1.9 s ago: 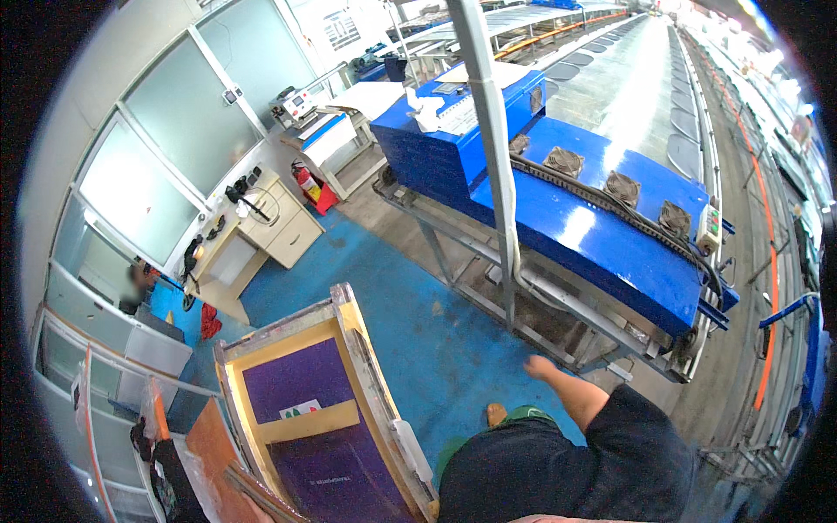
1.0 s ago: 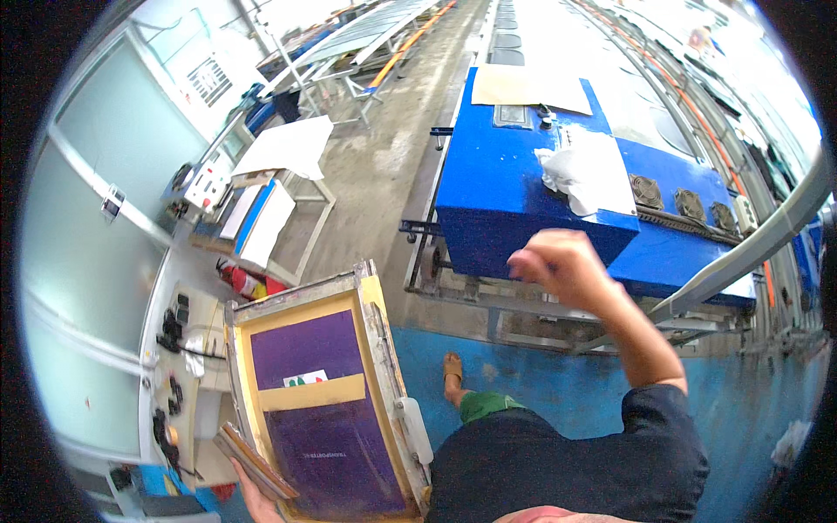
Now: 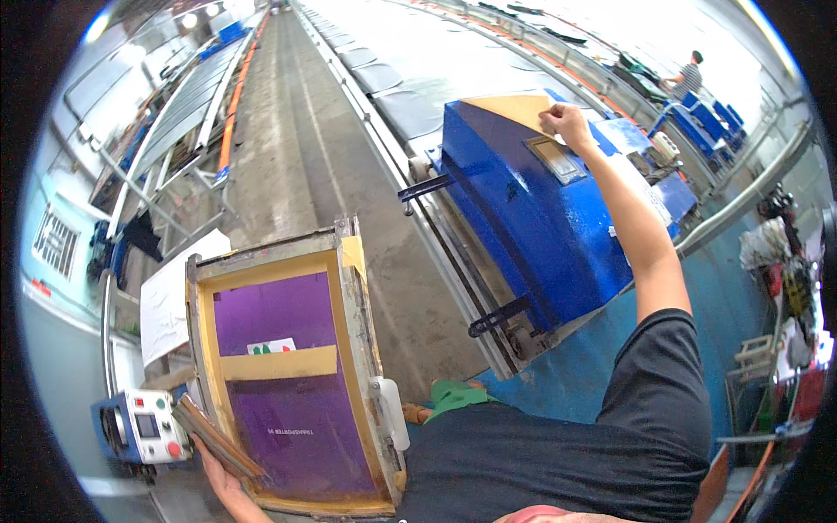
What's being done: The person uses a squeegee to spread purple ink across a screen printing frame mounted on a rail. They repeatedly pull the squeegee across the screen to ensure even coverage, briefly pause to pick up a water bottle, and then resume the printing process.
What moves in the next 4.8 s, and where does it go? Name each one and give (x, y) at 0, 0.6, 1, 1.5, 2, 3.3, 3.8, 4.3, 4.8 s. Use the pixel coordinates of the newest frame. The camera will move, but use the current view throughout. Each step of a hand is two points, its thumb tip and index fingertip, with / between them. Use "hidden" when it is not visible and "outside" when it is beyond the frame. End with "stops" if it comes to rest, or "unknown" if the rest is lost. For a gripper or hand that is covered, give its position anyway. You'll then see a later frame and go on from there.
screen printing frame with purple mesh: (289, 382) (277, 292) (277, 244) (293, 167) (321, 137) (410, 132) (406, 129) stops
wooden squeegee: (218, 438) (201, 314) (214, 256) (244, 182) (283, 140) (388, 119) (385, 118) (383, 112) (378, 121)
tan cardboard sheet: (514, 110) (540, 148) (542, 181) (542, 181) (542, 181) hidden hidden hidden hidden
left hand: (189, 438)/(203, 428) (181, 300)/(195, 302) (198, 240)/(212, 247) (235, 171)/(244, 181) (278, 128)/(284, 139) (385, 111)/(392, 122) (381, 108)/(388, 120) (379, 111)/(382, 113) (373, 126)/(373, 121)
right hand: (542, 120)/(544, 118) (566, 162)/(561, 156) (488, 195)/(493, 169) (333, 176)/(336, 171) (346, 145)/(345, 143) (440, 147)/(443, 148) (433, 144)/(435, 145) (429, 142)/(431, 144) (425, 138)/(429, 140)

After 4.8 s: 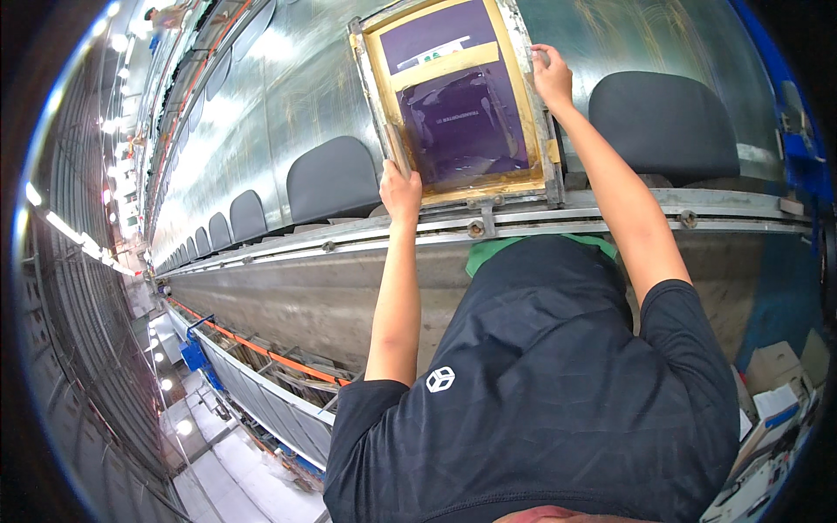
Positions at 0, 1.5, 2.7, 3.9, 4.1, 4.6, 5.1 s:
wooden squeegee: (399, 154) (426, 100) (460, 217) (399, 159) (433, 153) (469, 168) (493, 187)
left hand: (412, 170)/(395, 167) (423, 125)/(419, 97) (444, 229)/(457, 208) (412, 177)/(403, 171) (440, 167)/(430, 160) (442, 177)/(458, 160) (470, 200)/(487, 180)

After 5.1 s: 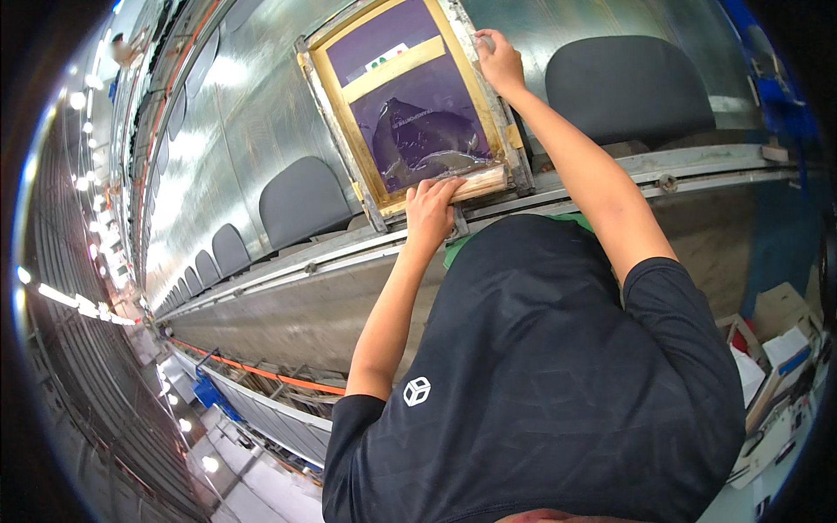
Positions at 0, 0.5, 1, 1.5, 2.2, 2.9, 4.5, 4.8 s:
wooden squeegee: (468, 186) (471, 184) (461, 143) (427, 191) (373, 166) (456, 132) (374, 163) (419, 130)
left hand: (446, 203)/(460, 179) (445, 206)/(456, 179) (444, 175)/(450, 146) (406, 214)/(417, 190) (380, 196)/(372, 187) (466, 147)/(458, 140) (389, 180)/(372, 166) (429, 158)/(416, 140)

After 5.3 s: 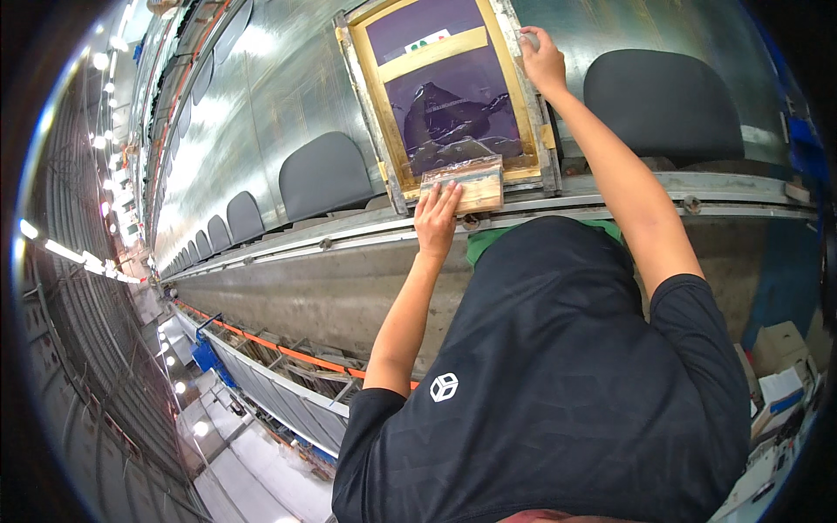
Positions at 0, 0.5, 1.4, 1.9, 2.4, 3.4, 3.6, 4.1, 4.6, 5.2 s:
wooden squeegee: (463, 187) (448, 199) (455, 210) (394, 157) (493, 123) (482, 144) (473, 172) (426, 144) (462, 150) (469, 151)
left hand: (446, 205)/(459, 186) (427, 220)/(438, 195) (455, 217)/(448, 214) (402, 160)/(384, 156) (495, 133)/(480, 130) (469, 170)/(482, 145) (455, 196)/(469, 167) (409, 161)/(403, 147) (449, 159)/(460, 143) (458, 159)/(468, 148)
right hand: (521, 39)/(522, 32) (522, 39)/(522, 32) (522, 37)/(525, 32) (521, 40)/(521, 32) (519, 37)/(521, 30) (518, 39)/(519, 32) (520, 36)/(519, 32) (530, 33)/(528, 29) (536, 45)/(538, 39) (536, 47)/(538, 41)

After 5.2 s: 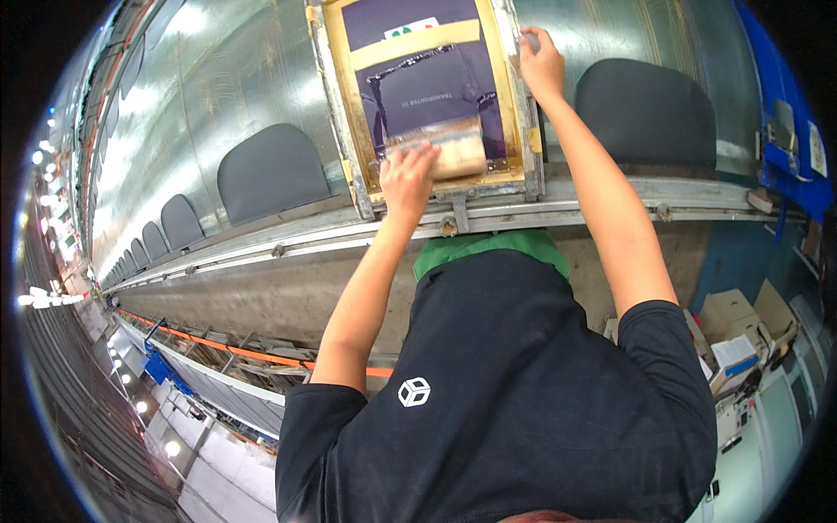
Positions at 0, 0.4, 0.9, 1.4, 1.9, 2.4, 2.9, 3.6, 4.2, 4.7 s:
screen printing frame with purple mesh: (424, 76) (423, 71) (423, 74) (424, 73) (424, 73) (429, 68) (445, 66) (451, 73) (450, 82) (452, 85)
wooden squeegee: (438, 150) (421, 75) (417, 52) (431, 128) (436, 143) (474, 163) (484, 171) (448, 136) (456, 119) (462, 151)
left hand: (424, 158)/(437, 147) (399, 86)/(413, 71) (392, 66)/(404, 48) (408, 132)/(426, 119) (422, 150)/(436, 139) (457, 183)/(475, 159) (463, 192)/(478, 164) (433, 165)/(433, 136) (434, 131)/(448, 112) (443, 158)/(458, 146)
right hand: (521, 40)/(523, 33) (523, 40)/(526, 33) (522, 37)/(523, 34) (523, 33)/(523, 31) (525, 34)/(524, 31) (528, 18)/(523, 16) outside (549, 36)/(546, 31) (541, 47)/(538, 44) (545, 47)/(544, 44)

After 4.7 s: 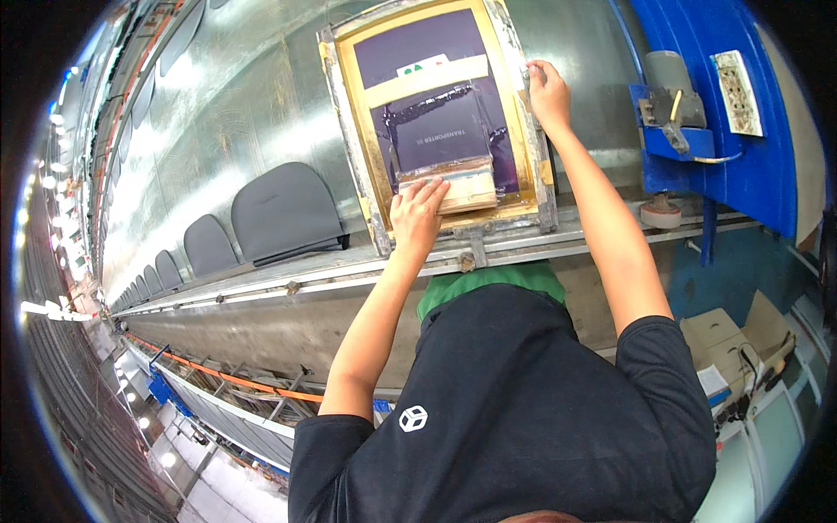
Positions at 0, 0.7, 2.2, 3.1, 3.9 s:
screen printing frame with purple mesh: (435, 115) (436, 106) (281, 167) (286, 166) (288, 163)
wooden squeegee: (449, 187) (441, 139) (302, 243) (289, 195) (300, 234)
left hand: (429, 196)/(444, 182) (419, 152)/(433, 131) (299, 263)/(299, 244) (277, 204)/(282, 189) (293, 249)/(291, 230)
right hand: (532, 66)/(531, 63) (533, 71)/(532, 67) (335, 118)/(336, 112) (340, 119)/(344, 115) (329, 104)/(333, 98)

